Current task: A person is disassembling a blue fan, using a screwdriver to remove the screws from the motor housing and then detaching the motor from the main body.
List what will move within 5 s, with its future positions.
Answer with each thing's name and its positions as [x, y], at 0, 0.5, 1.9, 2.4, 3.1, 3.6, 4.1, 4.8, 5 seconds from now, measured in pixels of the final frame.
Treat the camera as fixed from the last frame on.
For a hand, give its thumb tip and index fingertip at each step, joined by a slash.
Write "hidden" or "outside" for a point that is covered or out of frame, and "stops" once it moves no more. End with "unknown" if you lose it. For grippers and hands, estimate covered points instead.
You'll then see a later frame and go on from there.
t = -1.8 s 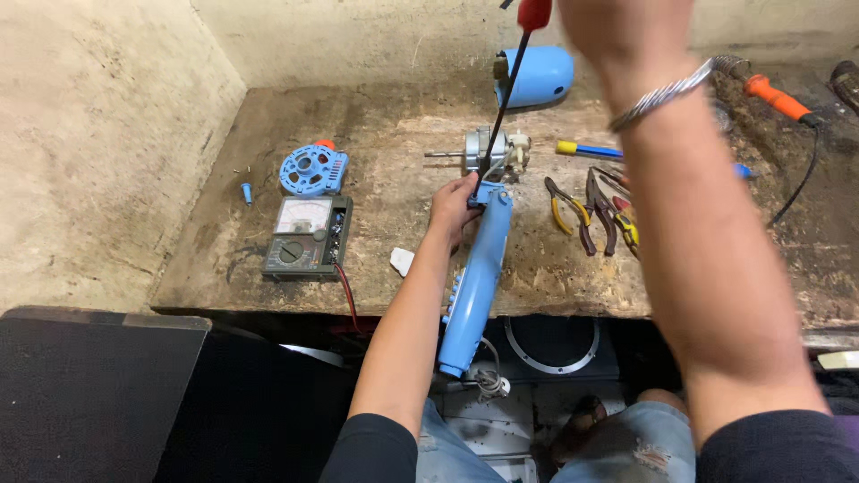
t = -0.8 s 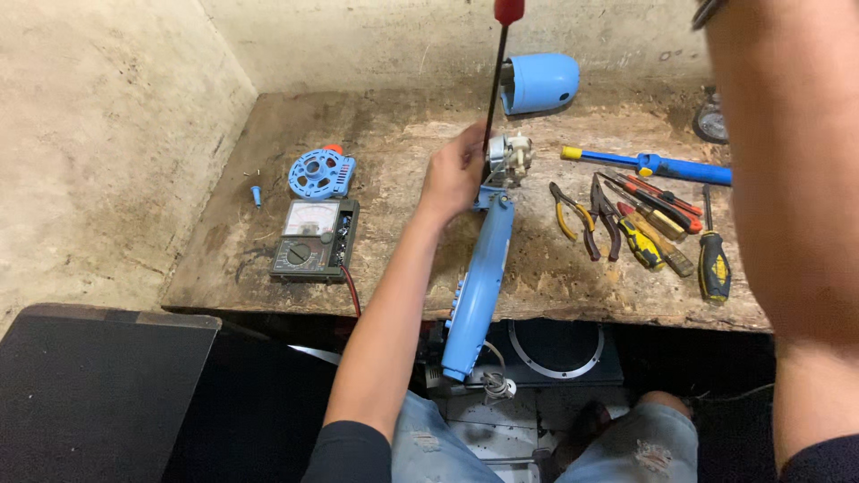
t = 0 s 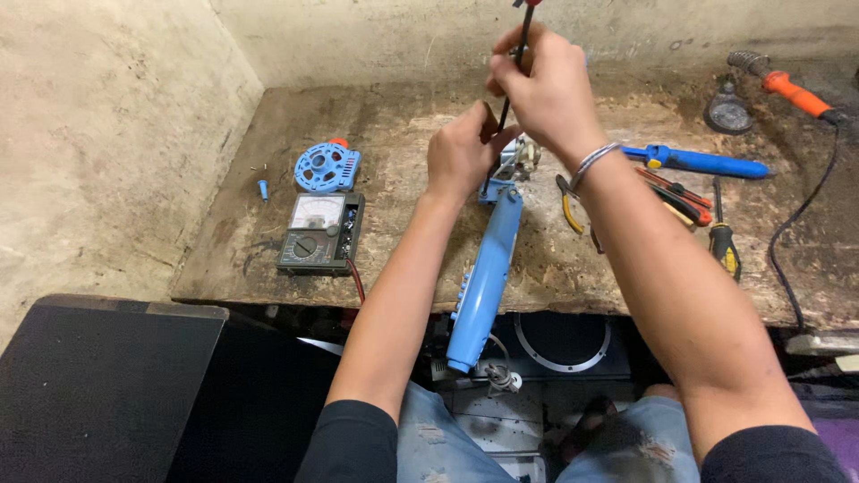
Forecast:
long screwdriver with red and black handle: [526, 27] [542, 31] [580, 126] [532, 193] [527, 204] [532, 203] [540, 200] [721, 112] [699, 131]
metal fan motor: [510, 153] [510, 153] [510, 153] [499, 148] [505, 149] [503, 147] [485, 146] [490, 157] [493, 157]
blue fan body with buttons: [487, 279] [487, 279] [487, 279] [487, 283] [507, 298] [514, 302] [537, 308] [558, 298] [558, 298]
left hand: [517, 128]/[490, 132] [489, 204]/[484, 186] [377, 178]/[376, 181] [484, 165]/[481, 181] [492, 173]/[491, 183] [498, 168]/[499, 179] [456, 151]/[456, 160] [451, 155]/[445, 152] [482, 127]/[460, 120]
right hand: [500, 61]/[496, 50] [515, 71]/[508, 48] [573, 151]/[570, 159] [507, 202]/[526, 202] [497, 229]/[528, 207] [495, 228]/[530, 207] [503, 237]/[530, 206] [710, 105]/[723, 96] [699, 126]/[707, 118]

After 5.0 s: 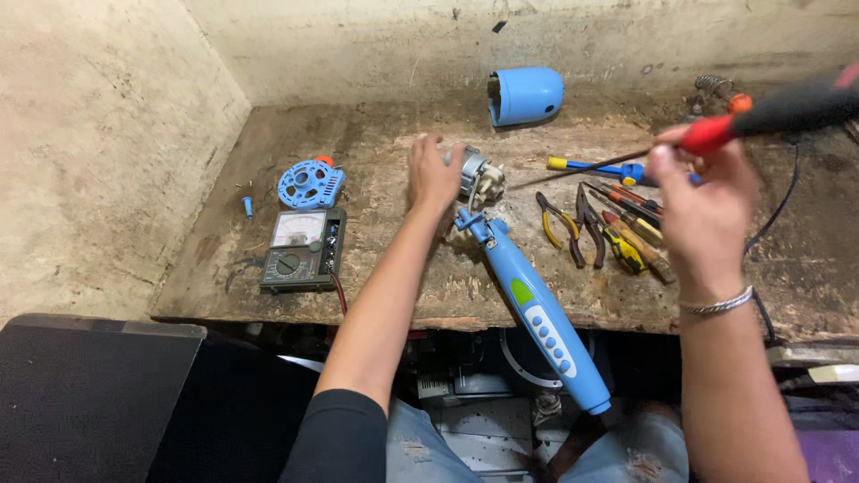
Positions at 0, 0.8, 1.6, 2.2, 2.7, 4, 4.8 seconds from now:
long screwdriver with red and black handle: [658, 149] [640, 245] [607, 247] [625, 235] [639, 206] [644, 206] [660, 202]
left hand: [461, 144]/[440, 137] [455, 158]/[436, 150] [454, 155]/[434, 150] [467, 156]/[444, 147] [474, 153]/[447, 147] [487, 168]/[443, 147] [471, 165]/[444, 149]
right hand: [658, 144]/[664, 137] [659, 291]/[644, 238] [641, 281]/[616, 250] [656, 255]/[632, 242] [646, 221]/[655, 214] [609, 207]/[615, 198] [618, 200]/[616, 193]

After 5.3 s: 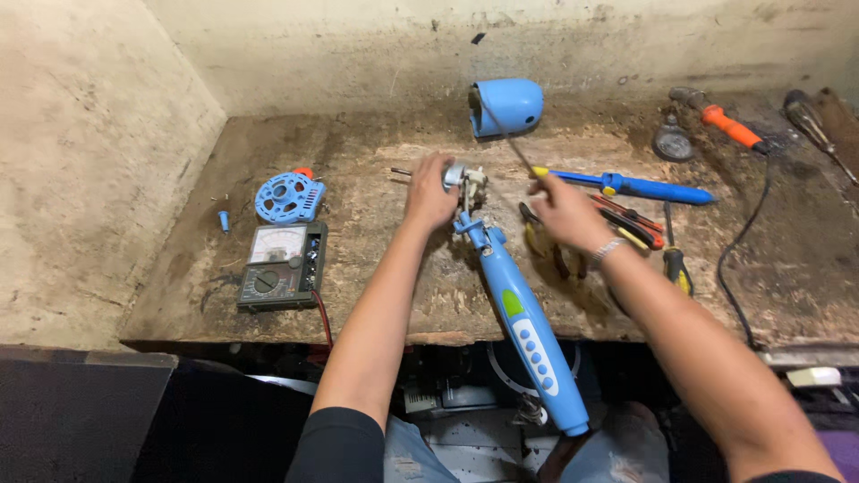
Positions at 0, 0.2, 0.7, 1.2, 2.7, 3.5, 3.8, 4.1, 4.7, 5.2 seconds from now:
long screwdriver with red and black handle: [553, 192] [492, 175] [484, 175] [494, 170] [491, 140] [537, 222] [528, 229] [521, 247] [567, 258] [567, 265]
left hand: [456, 190]/[452, 162] [456, 188]/[451, 159] [458, 190]/[451, 162] [458, 190]/[449, 161] [461, 164]/[463, 150] [408, 207]/[401, 207] [435, 214]/[426, 211] [449, 154]/[427, 149] [454, 180]/[447, 163] [429, 174]/[433, 164]
right hand: [536, 202]/[533, 193] [478, 191]/[477, 179] [476, 181]/[482, 177] [473, 177]/[478, 170] [462, 155]/[468, 153] [534, 230]/[537, 220] [527, 245]/[534, 225] [538, 297]/[554, 282] [612, 311]/[607, 277] [580, 347]/[588, 333]

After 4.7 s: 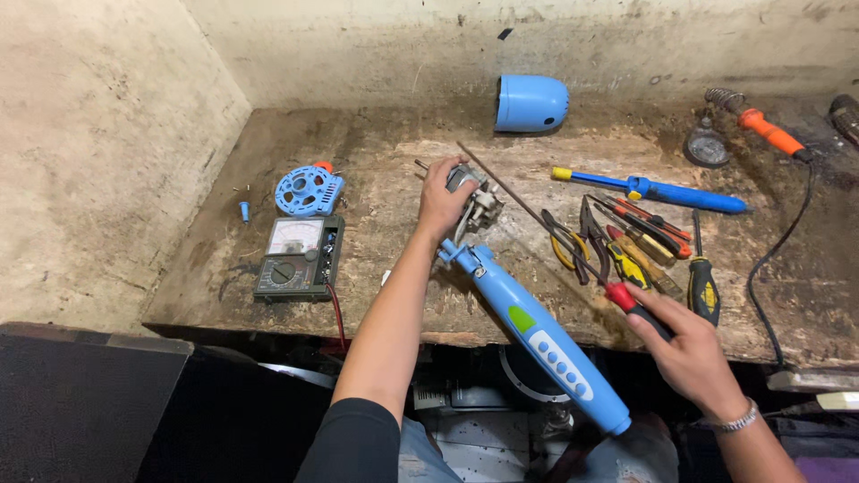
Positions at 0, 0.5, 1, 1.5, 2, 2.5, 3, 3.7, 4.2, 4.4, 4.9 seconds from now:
long screwdriver with red and black handle: [585, 264] [584, 271] [593, 282] [619, 179] [603, 170] [607, 289] [616, 270] [626, 201] [630, 190] stops
metal fan motor: [467, 190] [464, 193] [462, 192] [461, 189] [470, 205] [459, 208] [460, 210] [455, 211] [457, 209] stops
blue fan body with buttons: [537, 330] [537, 330] [546, 314] [609, 241] [595, 242] [571, 317] stops
left hand: [471, 180]/[465, 162] [447, 172]/[451, 162] [446, 174]/[450, 164] [439, 176]/[437, 170] [463, 191]/[456, 178] [441, 188]/[444, 179] [440, 188]/[444, 180] stops
right hand: [630, 322]/[626, 287] [594, 357]/[604, 343] [561, 355]/[579, 327] [618, 259]/[653, 233] [617, 243]/[634, 219] [673, 349]/[664, 314] [683, 316]/[668, 282] [691, 230]/[667, 214] [643, 199]/[656, 191] [636, 201]/[645, 191] [611, 197]/[613, 193]

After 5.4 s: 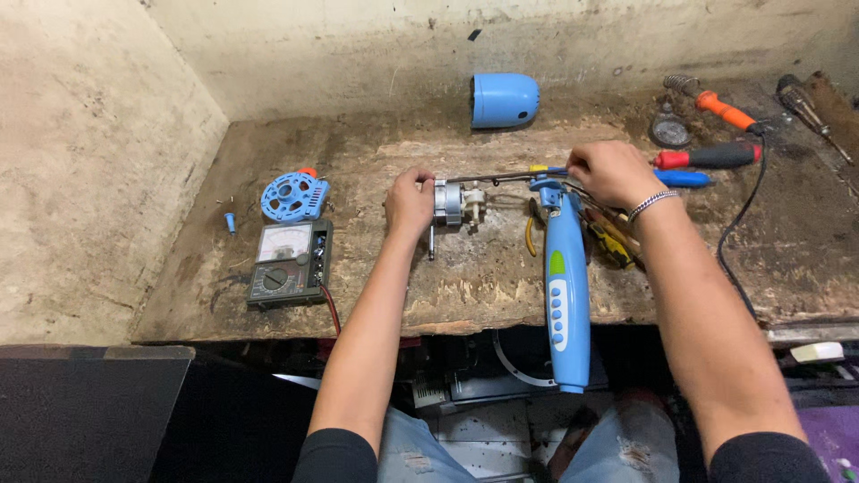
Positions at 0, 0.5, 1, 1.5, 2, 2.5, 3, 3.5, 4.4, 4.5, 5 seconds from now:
long screwdriver with red and black handle: [611, 166] [636, 168] [654, 183] [548, 176] [495, 209] [613, 215] [598, 245] [619, 242] [639, 211] stops
small yellow and black screwdriver: [609, 246] [609, 246] [609, 246] [609, 246] [609, 246] [609, 246] hidden hidden hidden hidden [504, 209]
left hand: [430, 182]/[434, 179] [438, 178]/[433, 175] [430, 169]/[429, 166] [435, 184]/[420, 169] [433, 171]/[425, 183] [433, 182]/[424, 196] [437, 175]/[427, 157] [453, 213]/[424, 184] [450, 217]/[426, 176] stops
right hand: [574, 170]/[578, 168] [581, 175]/[581, 169] [594, 161]/[593, 159] [544, 115]/[531, 110] [493, 191]/[482, 180] [582, 205]/[562, 191] [576, 237]/[564, 229] [595, 237]/[583, 227] [598, 230]/[610, 229] [597, 207]/[606, 211] [503, 215]/[494, 199]

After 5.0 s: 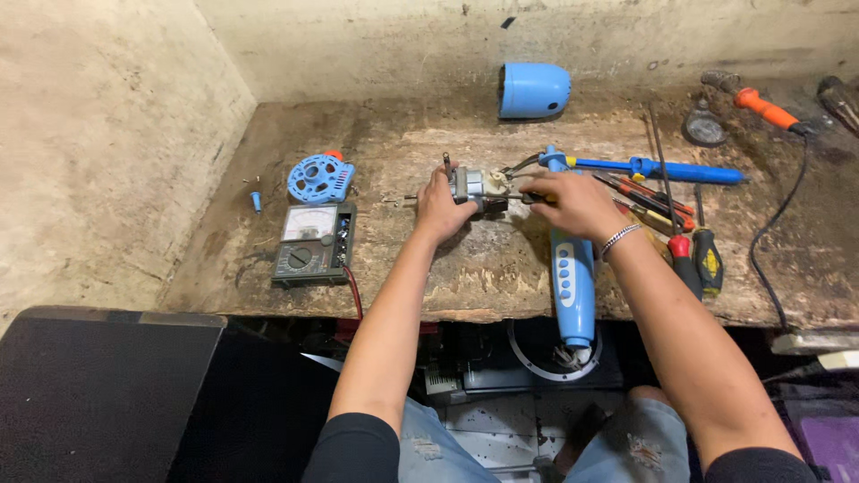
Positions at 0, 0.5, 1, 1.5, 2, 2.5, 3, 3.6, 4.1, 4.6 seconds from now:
small yellow and black screwdriver: [534, 199] [534, 200] [532, 200] [531, 199] [528, 201] [552, 188] stops
left hand: [473, 208]/[454, 167] [472, 207]/[455, 166] [472, 208]/[455, 166] [471, 208]/[454, 166] [472, 208]/[454, 166] [473, 209]/[446, 167] [455, 201]/[456, 195] [457, 205]/[457, 197] stops
right hand: [531, 205]/[523, 189] [526, 208]/[519, 193] [527, 208]/[519, 194] [526, 207]/[518, 192] [523, 207]/[513, 196] [496, 198]/[503, 193] [498, 199]/[505, 193] [501, 199]/[500, 188] stops

